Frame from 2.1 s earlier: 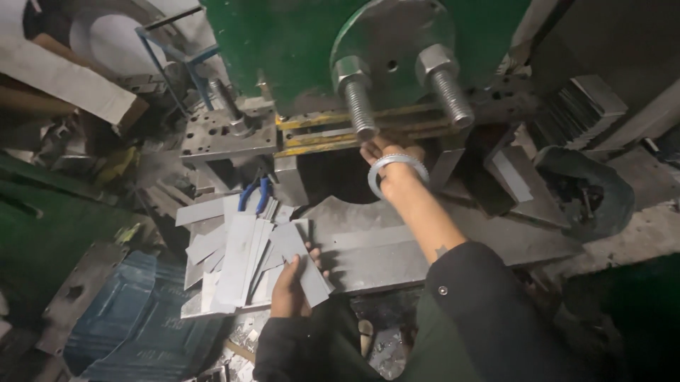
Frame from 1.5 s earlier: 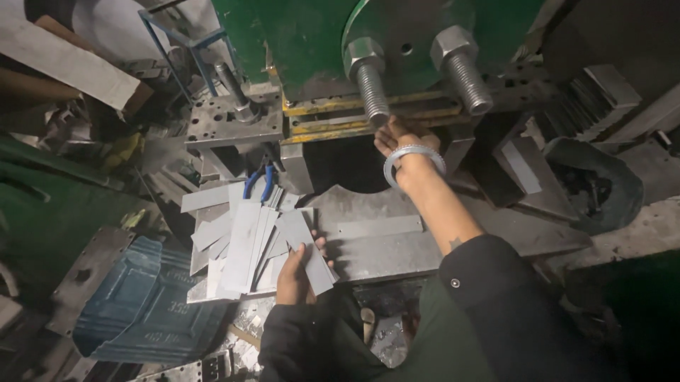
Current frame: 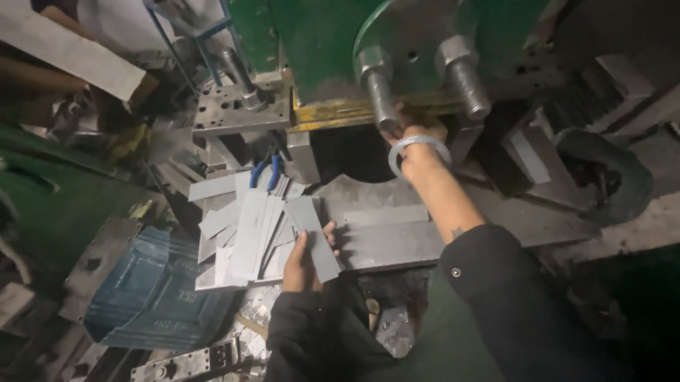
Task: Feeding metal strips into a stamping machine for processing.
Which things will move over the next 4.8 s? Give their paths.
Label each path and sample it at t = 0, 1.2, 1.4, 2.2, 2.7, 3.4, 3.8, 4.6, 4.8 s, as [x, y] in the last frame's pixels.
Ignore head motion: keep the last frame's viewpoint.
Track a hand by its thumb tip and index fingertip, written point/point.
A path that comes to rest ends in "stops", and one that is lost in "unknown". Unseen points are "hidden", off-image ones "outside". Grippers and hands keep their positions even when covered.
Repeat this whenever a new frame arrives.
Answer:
flat grey metal strip: hidden hidden hidden hidden [331, 232] [362, 108] [370, 105] [369, 107] [373, 124]
left hand: [303, 233]/[324, 223] [300, 238]/[308, 222] [294, 238]/[300, 223] [313, 233]/[315, 220] [324, 232]/[321, 221] [314, 229]/[313, 218] [315, 229]/[313, 218] [310, 230]/[312, 217] [309, 232]/[312, 217]
right hand: [399, 108]/[405, 105] [381, 231]/[386, 228] [366, 241]/[360, 210] [367, 232]/[367, 214] [336, 221]/[338, 222] [375, 112]/[384, 107] [385, 110]/[392, 107] [387, 113]/[393, 110] [398, 127]/[413, 112]

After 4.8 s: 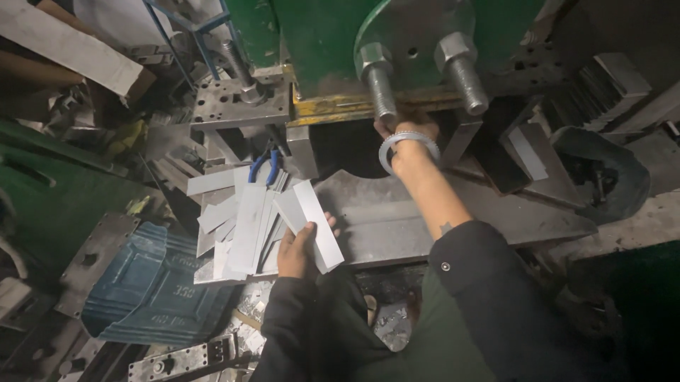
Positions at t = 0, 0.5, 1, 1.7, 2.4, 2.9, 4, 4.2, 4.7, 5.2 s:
bunch of metal strips: [311, 226] [297, 224] [306, 226] [307, 229] [309, 232] [309, 228] [316, 233] stops
flat grey metal strip: [375, 117] [389, 170] [385, 213] [384, 213] [384, 213] [384, 213] hidden hidden hidden hidden
flat grey metal strip: hidden hidden hidden [367, 105] [371, 103] hidden [381, 212] stops
flat grey metal strip: hidden hidden hidden hidden hidden hidden [334, 225] [369, 162] [376, 106] [367, 103]
left hand: [310, 225]/[313, 211] [299, 228]/[297, 210] [313, 227]/[307, 218] [315, 226]/[314, 214] [307, 224]/[314, 215] [308, 231]/[313, 212] [329, 233]/[327, 219] stops
right hand: [400, 121]/[415, 107] [395, 178]/[396, 179] [378, 218]/[378, 222] [385, 109]/[385, 112] [394, 103]/[402, 103] [400, 119]/[418, 111] [342, 212]/[343, 211] [383, 162]/[387, 162] [388, 111]/[394, 111] [384, 111]/[392, 106]

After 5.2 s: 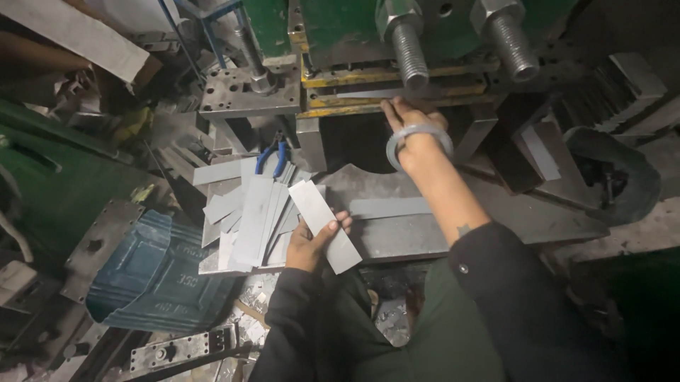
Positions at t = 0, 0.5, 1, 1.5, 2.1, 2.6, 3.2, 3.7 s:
bunch of metal strips: [324, 226] [324, 227] [314, 225] [313, 223] [302, 222] [320, 228] [312, 227] [314, 227]
flat grey metal strip: [382, 93] [386, 93] [387, 89] [390, 143] [393, 207] stops
flat grey metal strip: hidden hidden hidden hidden hidden [342, 218] [371, 96] [382, 92]
left hand: [333, 224]/[331, 213] [330, 222]/[332, 211] [308, 214]/[318, 205] [304, 224]/[317, 203] [303, 222]/[306, 204] [336, 228]/[330, 221] [321, 221]/[321, 209] [322, 218]/[324, 210]
right hand: [396, 102]/[405, 98] [406, 103]/[415, 101] [407, 94]/[413, 94] [414, 107]/[420, 96] [403, 213]/[405, 213] [349, 214]/[351, 216] [388, 99]/[392, 98] [401, 97]/[408, 96]

